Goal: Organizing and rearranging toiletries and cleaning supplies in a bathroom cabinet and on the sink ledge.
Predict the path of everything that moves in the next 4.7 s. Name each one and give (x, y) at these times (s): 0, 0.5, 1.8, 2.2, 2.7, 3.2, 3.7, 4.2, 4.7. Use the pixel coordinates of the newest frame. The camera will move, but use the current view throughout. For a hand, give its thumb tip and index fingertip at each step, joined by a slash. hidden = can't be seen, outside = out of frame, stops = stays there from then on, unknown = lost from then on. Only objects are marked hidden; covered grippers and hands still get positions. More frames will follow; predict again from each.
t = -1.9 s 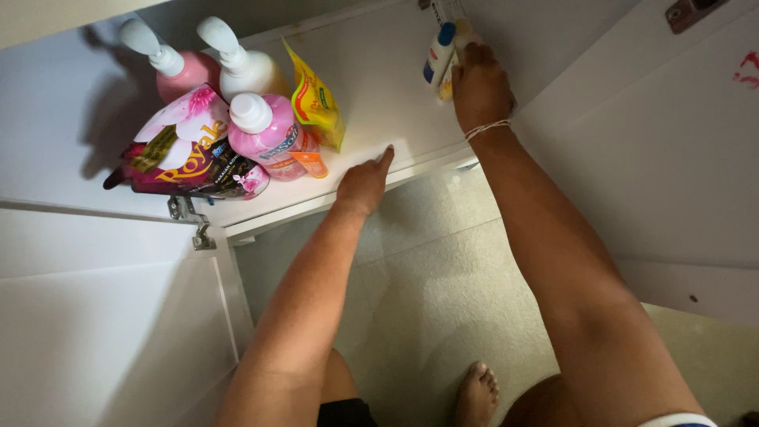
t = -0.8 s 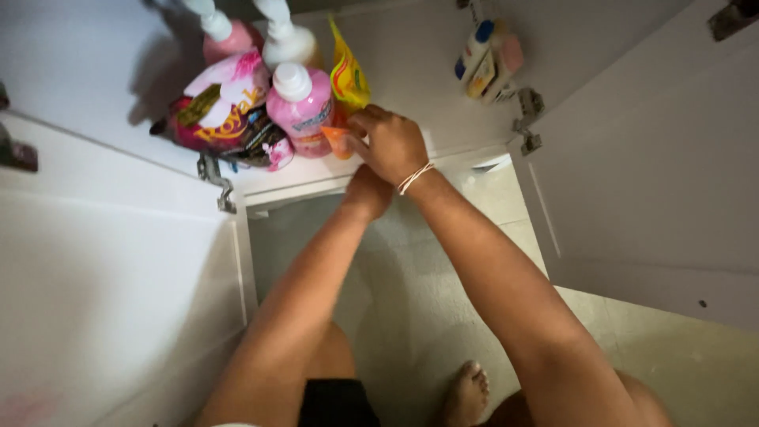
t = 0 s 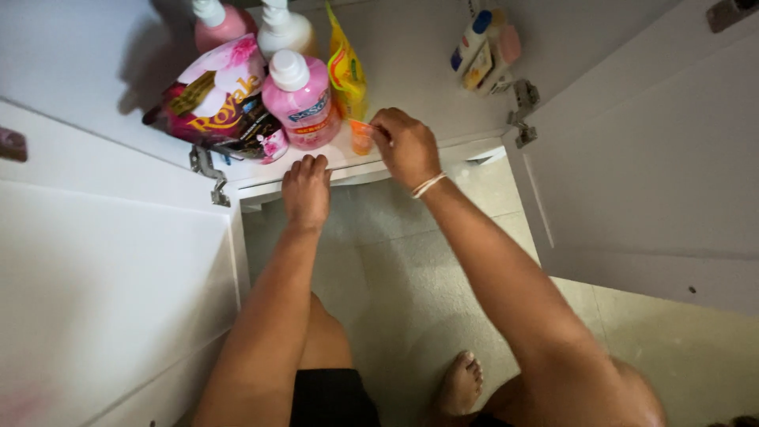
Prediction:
small orange tube: (361, 136) (482, 91) (493, 83) (505, 109) (505, 109) (505, 109) (505, 109) (505, 109) hidden
left hand: (330, 174)/(324, 166) (333, 173)/(327, 160) (332, 174)/(326, 161) (348, 211)/(347, 199) (425, 368)/(420, 358) unknown
right hand: (372, 129)/(376, 125) (498, 78)/(497, 79) (513, 78)/(524, 56) (470, 124)/(493, 101) (526, 362)/(559, 313) unknown

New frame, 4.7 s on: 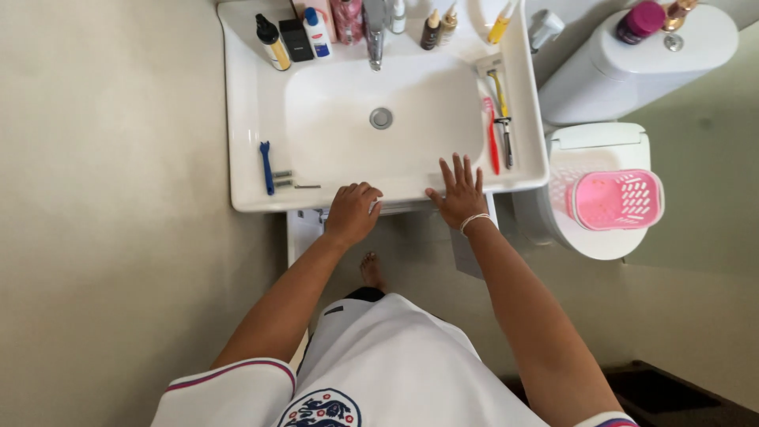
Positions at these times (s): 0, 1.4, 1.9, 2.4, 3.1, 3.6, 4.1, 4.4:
pale pink carton box: (315, 12) (299, 118) (296, 116) (301, 96) (306, 72) (331, 67) (404, 117) (420, 161)
left hand: (378, 205)/(378, 199) (280, 116)/(287, 124) (277, 113)/(281, 120) (287, 96)/(289, 103) (300, 99)/(302, 62) (323, 122)/(327, 86) (391, 170)/(397, 142) (410, 206)/(418, 179)
right hand: (427, 190)/(442, 159) (460, 204)/(452, 168) (453, 208)/(448, 175) (451, 207)/(449, 174) (448, 204)/(453, 174) (435, 182)/(438, 151) (439, 174)/(444, 140) (437, 196)/(447, 161)

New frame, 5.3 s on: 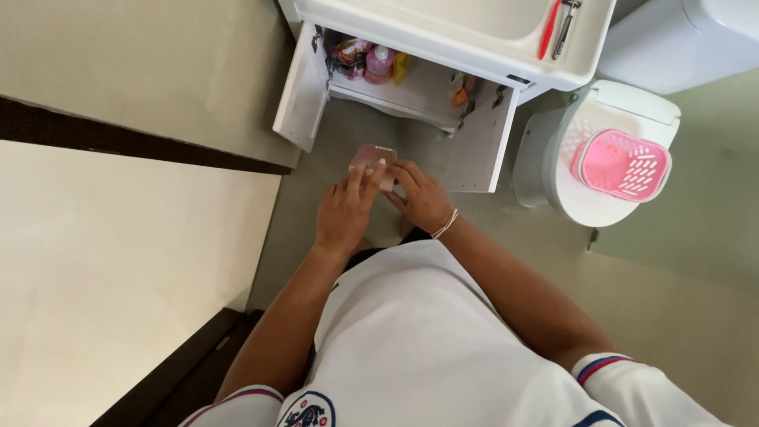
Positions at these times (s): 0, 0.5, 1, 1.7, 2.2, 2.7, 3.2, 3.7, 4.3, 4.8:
pale pink carton box: (374, 165) (413, 141) (421, 119) (446, 85) (442, 83) (438, 83) (451, 89) (451, 89) (451, 89) hidden
left hand: (361, 189)/(378, 160) (357, 181)/(350, 140) (353, 181)/(344, 147) (349, 161)/(339, 136) (349, 162)/(339, 141) (352, 164)/(341, 140) (352, 164)/(342, 138) (354, 165)/(346, 139) (335, 184)/(329, 152) (332, 165)/(335, 130)
right hand: (385, 191)/(388, 168) (417, 144)/(422, 126) (425, 107)/(431, 99) (437, 70)/(439, 73) (435, 74)/(438, 64) (431, 69)/(437, 60) (425, 89)/(446, 63) (399, 126)/(415, 94) (437, 114)/(463, 75) (467, 87)/(508, 62)

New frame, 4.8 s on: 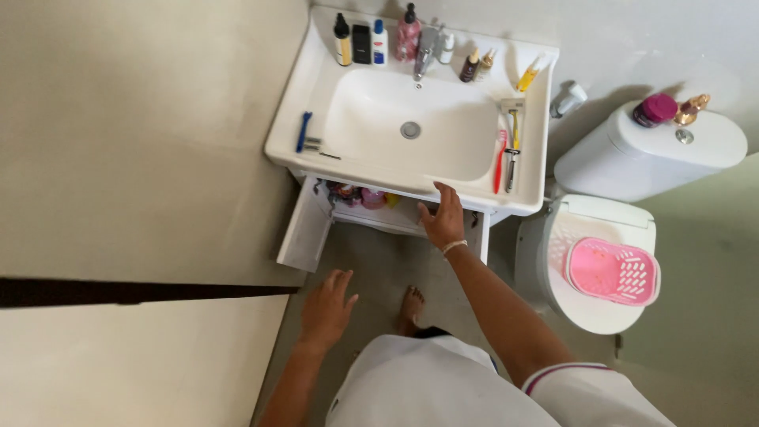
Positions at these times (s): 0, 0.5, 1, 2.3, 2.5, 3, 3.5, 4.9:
flat black bottle: (362, 44) (362, 44) (362, 44) (362, 44) (343, 62) (302, 103) (268, 137) (342, 165)
left hand: (354, 296)/(347, 271) (362, 251)/(358, 226) (367, 229)/(368, 207) (298, 139)/(287, 116) (276, 140)/(261, 108) (269, 152)/(258, 127) (269, 161)/(264, 153) (344, 196)/(335, 188)
right hand: (420, 207)/(436, 183) (414, 195)/(431, 173) (399, 202)/(419, 176) (387, 229)/(400, 199) (387, 233)/(399, 203) (388, 242)/(399, 211) (389, 240)/(401, 210) (350, 208)/(362, 171)

